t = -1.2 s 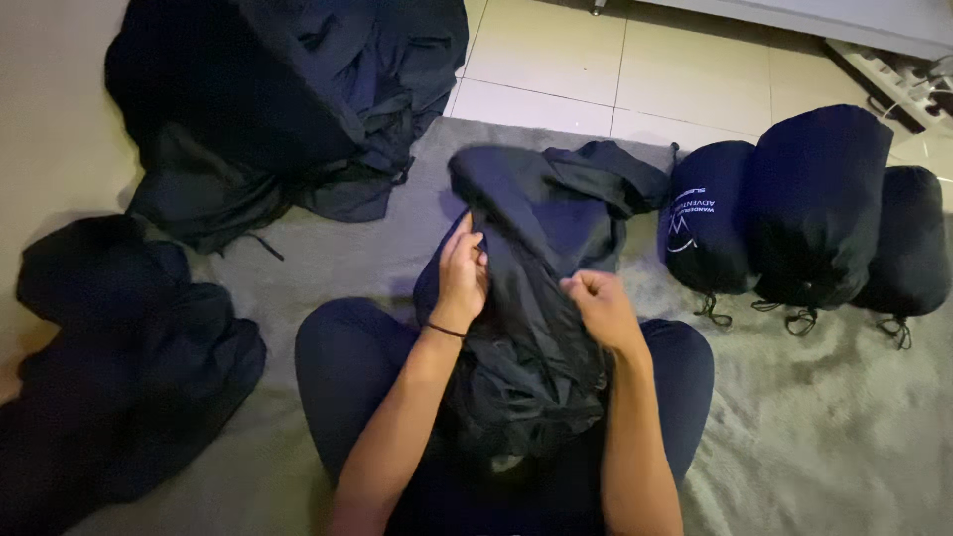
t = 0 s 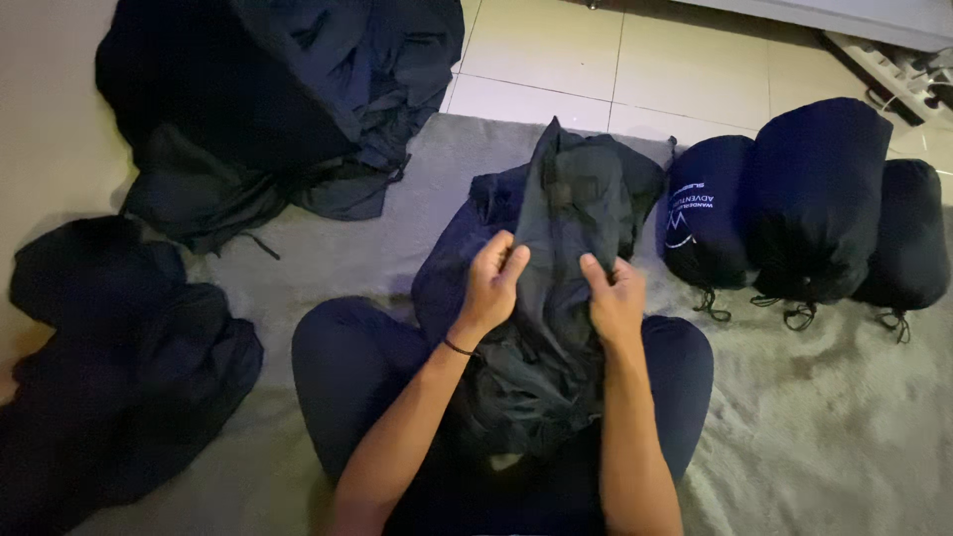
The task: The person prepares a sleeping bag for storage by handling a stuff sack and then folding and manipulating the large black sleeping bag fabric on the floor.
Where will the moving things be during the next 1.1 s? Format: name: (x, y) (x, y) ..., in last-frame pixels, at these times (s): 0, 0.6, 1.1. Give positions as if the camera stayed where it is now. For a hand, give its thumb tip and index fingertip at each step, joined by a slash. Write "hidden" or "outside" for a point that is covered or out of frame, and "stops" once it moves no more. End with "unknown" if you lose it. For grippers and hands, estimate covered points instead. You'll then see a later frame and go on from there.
right hand: (584, 256)/(578, 268) (587, 261)/(582, 285) (601, 257)/(608, 283)

